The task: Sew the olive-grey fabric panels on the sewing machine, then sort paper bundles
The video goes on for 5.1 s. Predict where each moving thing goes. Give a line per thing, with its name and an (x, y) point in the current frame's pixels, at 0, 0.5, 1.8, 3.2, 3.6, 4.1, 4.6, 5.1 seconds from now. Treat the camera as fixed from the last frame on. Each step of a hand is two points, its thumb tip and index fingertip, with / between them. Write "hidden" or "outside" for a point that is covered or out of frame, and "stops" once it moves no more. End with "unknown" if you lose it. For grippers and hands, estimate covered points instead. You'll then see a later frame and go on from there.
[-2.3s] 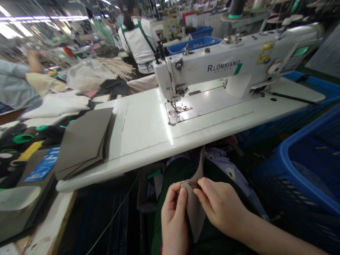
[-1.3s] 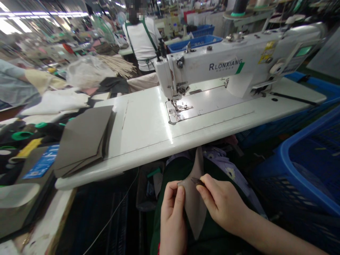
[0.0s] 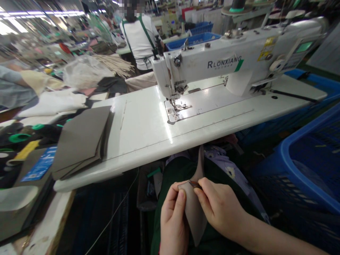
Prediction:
olive-grey fabric panel: (194, 208) (195, 211) (195, 212) (193, 213) (194, 214) (191, 214) stops
left hand: (184, 192)/(187, 187) (188, 193)/(190, 189) (185, 194)/(187, 185) (182, 194)/(184, 185) (186, 197)/(187, 187) (180, 195)/(182, 185) (182, 196)/(183, 187) (179, 198)/(179, 187)

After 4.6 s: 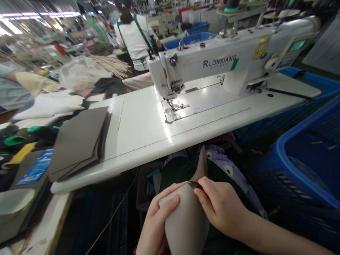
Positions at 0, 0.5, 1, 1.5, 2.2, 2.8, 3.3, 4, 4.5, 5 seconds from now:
olive-grey fabric panel: (188, 212) (188, 213) (190, 209) (193, 213) (190, 208) (191, 209) (191, 208) (193, 205) stops
small thread snips: (195, 185) (195, 185) (202, 172) (198, 172) (202, 183) (198, 185) (194, 186) (199, 182) stops
left hand: (179, 194)/(180, 185) (176, 196)/(177, 186) (174, 196)/(174, 188) (184, 192)/(186, 177) (189, 190)/(190, 190) (190, 189)/(191, 191) (190, 191)/(192, 195) (189, 187)/(192, 181) (189, 187)/(193, 181) (189, 188)/(195, 186)
right hand: (198, 191)/(201, 196) (198, 192)/(201, 196) (199, 181)/(200, 181) (194, 177)/(199, 178) (199, 190)/(202, 184) (197, 191)/(199, 188) (195, 192)/(199, 195) (200, 187)/(202, 190) (200, 188)/(202, 190) (200, 184)/(203, 187)

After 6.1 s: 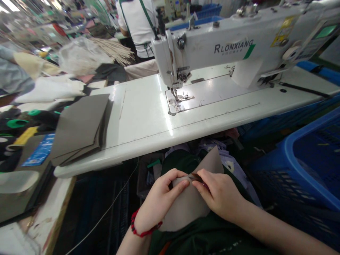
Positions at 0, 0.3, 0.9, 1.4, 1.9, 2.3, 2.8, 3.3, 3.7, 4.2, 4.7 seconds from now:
olive-grey fabric panel: (191, 198) (190, 200) (193, 196) (194, 197) (194, 197) (192, 205) (193, 209) stops
left hand: (189, 181)/(190, 181) (189, 183)/(190, 187) (191, 180)/(194, 175) (192, 180)/(197, 177) (196, 180)/(197, 181) (189, 180)/(193, 176) (190, 184)/(195, 177) (191, 183)/(197, 180) (193, 185)/(198, 187) (190, 184)/(194, 177) (189, 186)/(195, 178)
right hand: (196, 183)/(199, 183) (195, 184)/(198, 184) (201, 179)/(206, 182) (201, 181)/(204, 183) (202, 180)/(206, 185) (203, 182)/(208, 186) (201, 186)/(206, 189) (202, 185)/(206, 189) (200, 186)/(205, 189) (203, 184)/(207, 189) (200, 187)/(206, 191)

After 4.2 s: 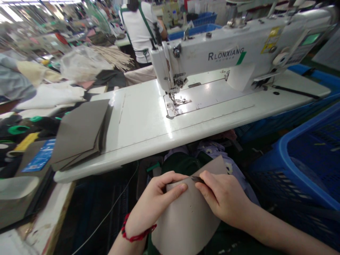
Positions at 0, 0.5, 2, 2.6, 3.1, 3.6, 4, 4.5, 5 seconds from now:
left hand: (186, 185)/(191, 178) (186, 187)/(192, 179) (189, 188)/(194, 182) (191, 188)/(193, 192) (187, 184)/(192, 177) (190, 187)/(194, 180) (191, 188)/(194, 189) (190, 187)/(194, 178) (189, 186)/(194, 178)

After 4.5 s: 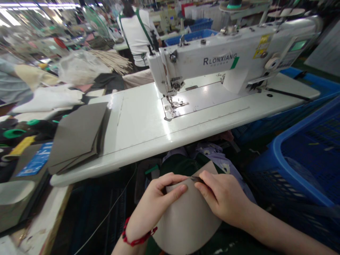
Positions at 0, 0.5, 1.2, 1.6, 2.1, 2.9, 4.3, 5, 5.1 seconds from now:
left hand: (187, 187)/(191, 179) (186, 186)/(191, 178) (188, 187)/(194, 182) (187, 186)/(192, 179) (189, 187)/(194, 183) (188, 187)/(193, 181) (187, 186)/(192, 181) (192, 189)/(193, 191) (193, 188)/(192, 191)

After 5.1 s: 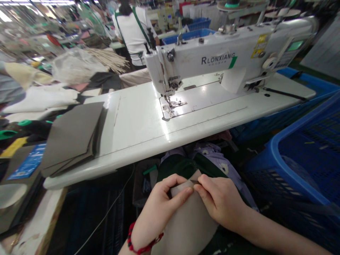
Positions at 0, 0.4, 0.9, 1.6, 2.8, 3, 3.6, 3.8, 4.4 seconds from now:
left hand: (191, 189)/(190, 192) (188, 187)/(192, 184) (188, 187)/(192, 184) (189, 188)/(193, 185) (191, 186)/(194, 187) (193, 186)/(196, 190) (193, 188)/(195, 192) (192, 187)/(194, 194) (191, 188)/(193, 194)

